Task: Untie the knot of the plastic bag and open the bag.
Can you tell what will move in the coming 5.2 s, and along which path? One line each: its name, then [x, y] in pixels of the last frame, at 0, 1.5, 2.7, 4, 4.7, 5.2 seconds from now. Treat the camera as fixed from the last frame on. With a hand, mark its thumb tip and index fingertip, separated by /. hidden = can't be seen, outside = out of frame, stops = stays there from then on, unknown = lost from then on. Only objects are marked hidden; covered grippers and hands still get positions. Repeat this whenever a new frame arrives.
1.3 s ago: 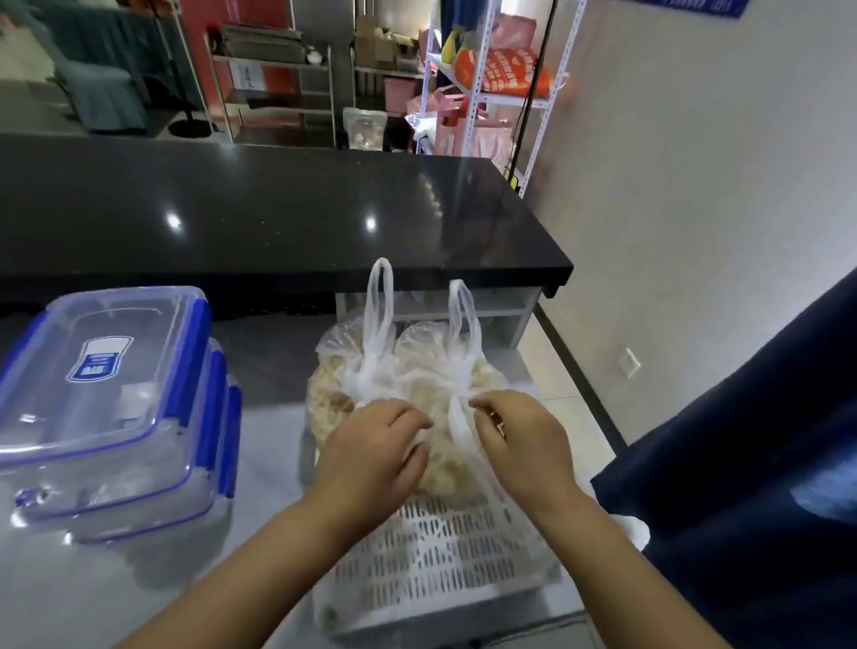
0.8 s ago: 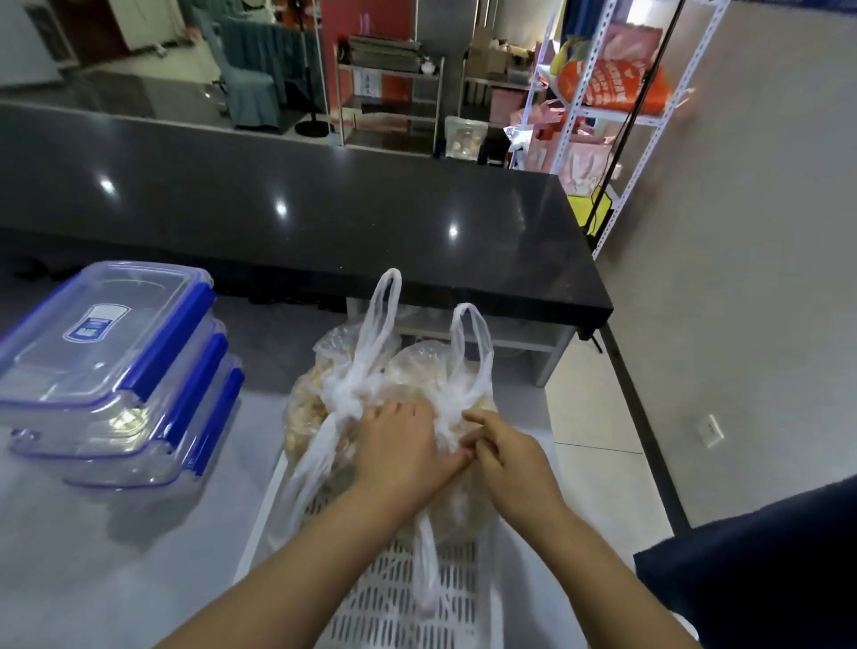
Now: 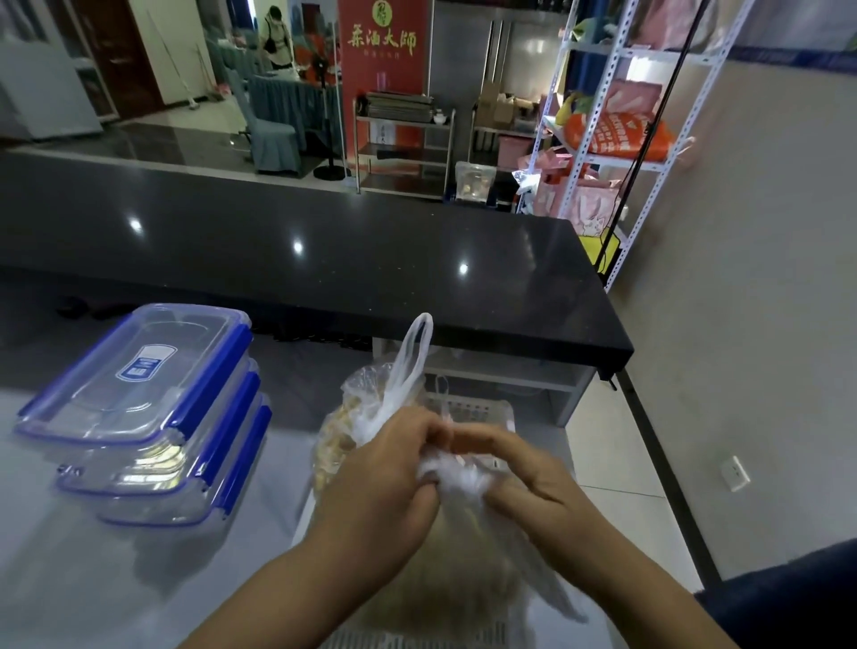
white plastic bag of pale food: [445, 555] [385, 624] [400, 637] [408, 628] stops
white plastic bag of yellow strips: [359, 428] [359, 428] [359, 428] [360, 445] [389, 433] [418, 520]
left hand: [441, 469]/[457, 450] [380, 542]/[392, 477] outside/[367, 585] outside/[351, 606] [320, 622]/[316, 553] [371, 523]/[377, 494]
right hand: [468, 479]/[437, 434] [387, 569]/[419, 457] outside/[405, 560] [362, 464]/[375, 428] [394, 360]/[372, 343] [383, 466]/[380, 421]

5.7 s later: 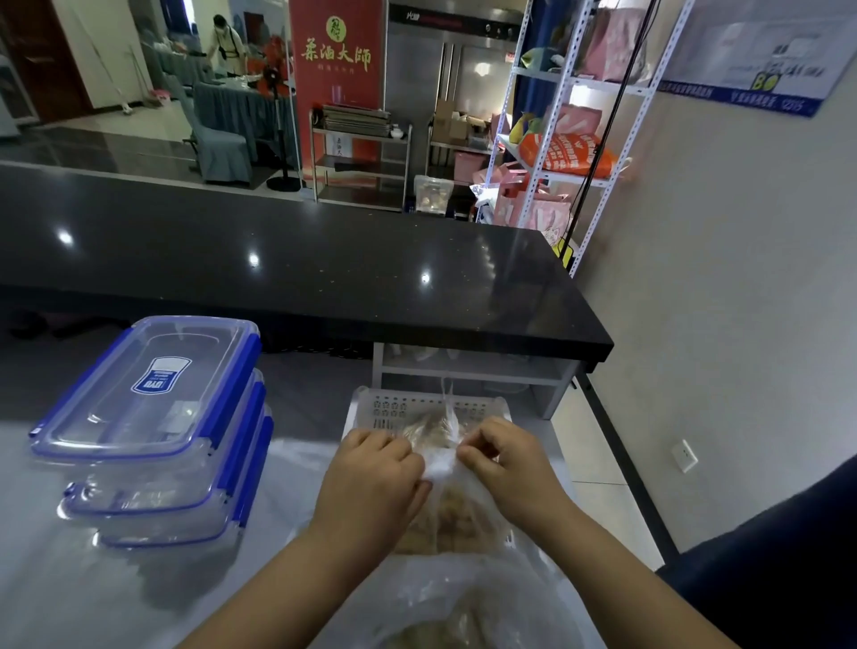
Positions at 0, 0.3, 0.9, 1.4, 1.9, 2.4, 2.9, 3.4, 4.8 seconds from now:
white plastic bag of yellow strips: [446, 515] [434, 499] [428, 503] [435, 501] [428, 525] [443, 541] [462, 512] [458, 494] [431, 477]
small clear bag of brown food: [435, 428] [435, 428] [435, 428] [435, 428] [435, 428] [435, 428] [432, 418] [422, 410] [427, 428]
left hand: [432, 491]/[412, 494] [363, 435]/[352, 453] [416, 405]/[408, 405] [444, 381]/[443, 279] [419, 496]/[421, 446] [441, 476]/[437, 406] [457, 493]/[443, 470] [451, 489]/[447, 454] [413, 396]/[411, 380]
right hand: [457, 446]/[462, 456] [509, 416]/[505, 429] [457, 433]/[467, 431] [596, 297]/[625, 254] [449, 492]/[457, 488] [477, 489]/[489, 484] [458, 420]/[467, 412] [452, 400]/[452, 410] [450, 400]/[444, 382]

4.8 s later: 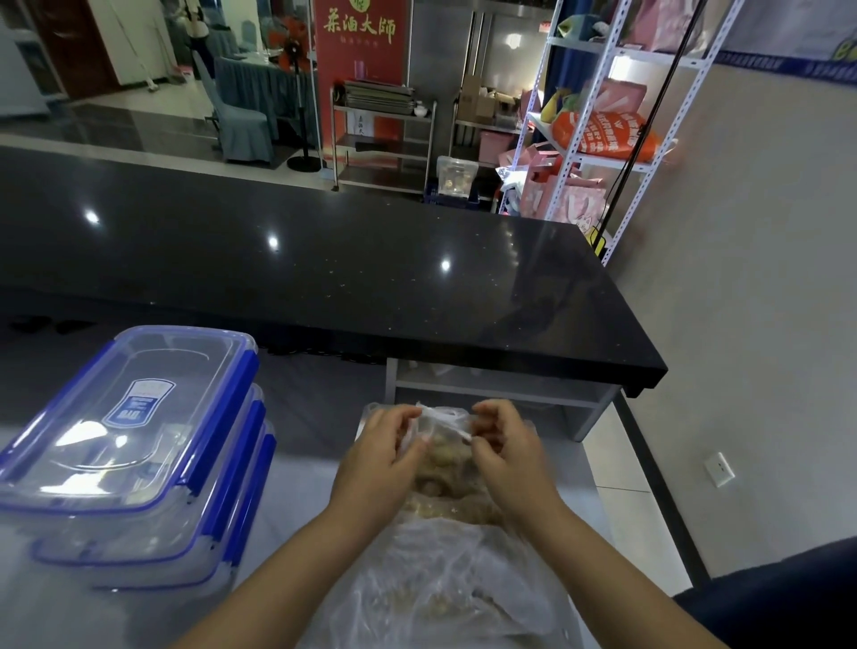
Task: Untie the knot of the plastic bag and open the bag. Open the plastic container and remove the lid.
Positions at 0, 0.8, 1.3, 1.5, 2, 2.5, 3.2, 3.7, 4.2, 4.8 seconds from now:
small clear bag of brown food: [445, 458] [440, 443] [434, 450] [457, 436] stops
clear container with blue latches: [137, 446] [137, 446] [137, 446] [137, 446] [87, 453] outside outside outside outside outside
clear lid with blue rim and label: [138, 405] [138, 405] [138, 405] [138, 405] [106, 408] outside outside outside outside outside
left hand: [429, 432]/[427, 411] [395, 367]/[396, 387] [283, 404]/[281, 401] [148, 423]/[147, 414] outside/[16, 455] outside outside outside outside outside
right hand: [473, 435]/[466, 415] [542, 352]/[526, 363] [477, 370]/[461, 382] [367, 414]/[350, 432] [154, 405]/[163, 413] outside outside outside outside outside

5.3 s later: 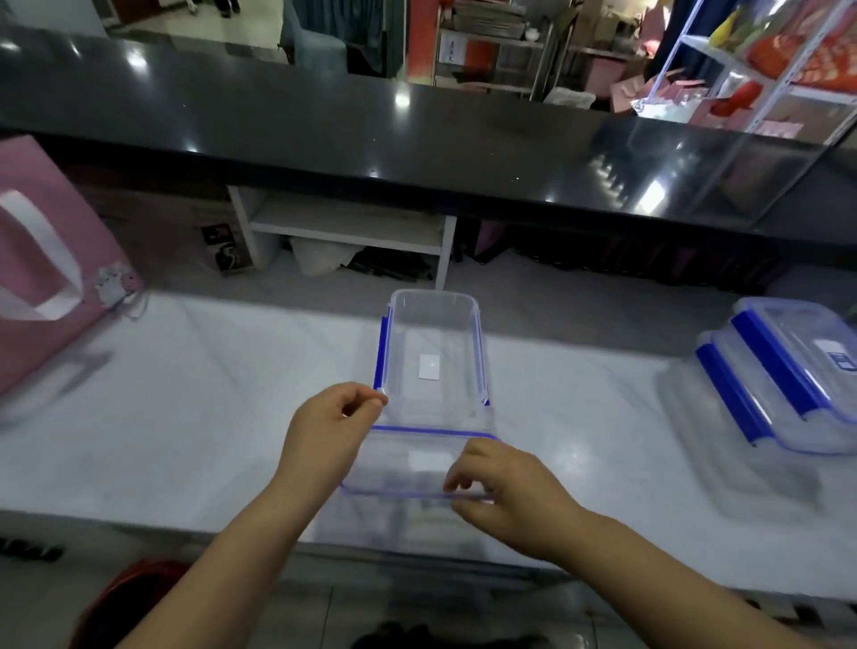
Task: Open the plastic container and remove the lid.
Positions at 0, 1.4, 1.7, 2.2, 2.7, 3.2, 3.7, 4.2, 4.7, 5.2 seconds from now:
clear container with blue latches: [810, 379] [818, 386] [741, 352] [630, 374] [639, 371] stops
clear lid with blue rim and label: [834, 356] [817, 357] [728, 329] [619, 360] [615, 358] [635, 342] [661, 408] [626, 499] [604, 489] [594, 488]
left hand: [373, 398]/[387, 400] [810, 362]/[796, 362] [709, 310]/[720, 321] [576, 348]/[585, 359] [642, 354]/[600, 317] [659, 348]/[615, 306] [601, 369]/[562, 340] [604, 545]/[594, 512] [589, 513]/[583, 473] [678, 440]/[674, 425]
right hand: [452, 499]/[444, 488] outside [776, 346]/[787, 323] [687, 354]/[669, 356] [688, 356]/[670, 353] [698, 345]/[688, 327] [724, 388]/[731, 381] [688, 578]/[690, 562] [775, 520]/[757, 484] [819, 408]/[831, 379]

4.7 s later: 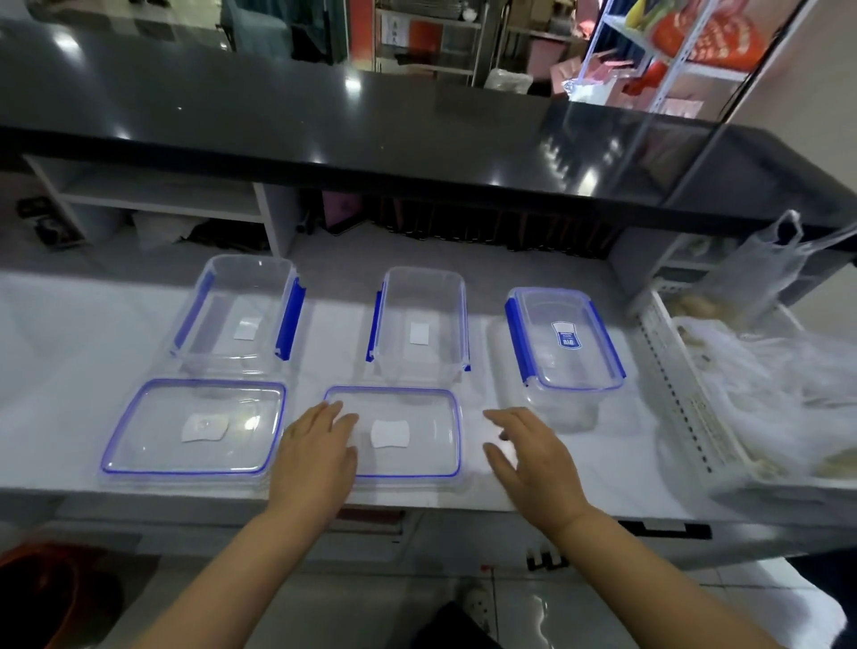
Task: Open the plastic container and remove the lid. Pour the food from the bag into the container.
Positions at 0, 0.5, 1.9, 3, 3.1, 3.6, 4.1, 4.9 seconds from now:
small clear bag of brown food: [734, 288] [734, 288] [734, 288] [734, 288] [734, 288] [734, 288] [734, 288] [737, 270]
clear container with blue latches: [562, 359] [560, 353] [552, 341] [545, 338] stops
clear lid with blue rim and label: [566, 337] [567, 334] [538, 331] [533, 412] [539, 427] [542, 437] [539, 428] [539, 428]
left hand: [346, 450]/[351, 416] [456, 385]/[452, 371] [550, 323]/[514, 291] [511, 401]/[506, 373] [517, 427]/[507, 400] [523, 457]/[522, 432] [678, 327]/[682, 314] [802, 225]/[795, 183]
right hand: [486, 443]/[483, 413] [578, 349]/[598, 324] [605, 322]/[594, 323] [596, 436]/[591, 433] [597, 459]/[592, 455] [610, 463]/[589, 452] [801, 309]/[802, 298] [795, 223]/[794, 243]

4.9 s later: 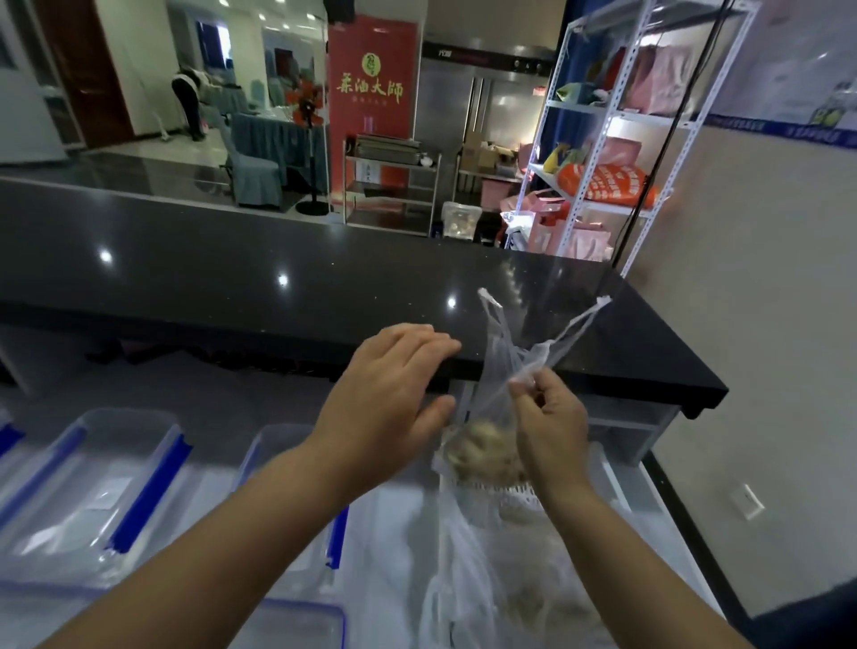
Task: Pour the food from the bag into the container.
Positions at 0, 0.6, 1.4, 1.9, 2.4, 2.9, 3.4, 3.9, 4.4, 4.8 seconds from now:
small clear bag of brown food: [491, 428] [333, 494] [285, 452] [290, 478] [287, 499] [297, 506] [292, 512] [260, 497] [273, 482] [273, 484]
left hand: [452, 397]/[454, 342] [339, 407]/[373, 368] [253, 355]/[262, 368] [228, 442]/[205, 447] [267, 491]/[288, 434] [272, 529]/[280, 510] [255, 552]/[252, 541] [237, 440]/[232, 449] [224, 446]/[217, 449] [227, 483]/[236, 466]
right hand: [515, 381]/[512, 405] [335, 404]/[347, 407] [335, 438]/[326, 443] [314, 429]/[306, 433] [310, 445]/[298, 431] [295, 470]/[300, 451] [298, 477]/[308, 492] [297, 424]/[291, 434] [308, 421]/[314, 409] [309, 448]/[301, 454]

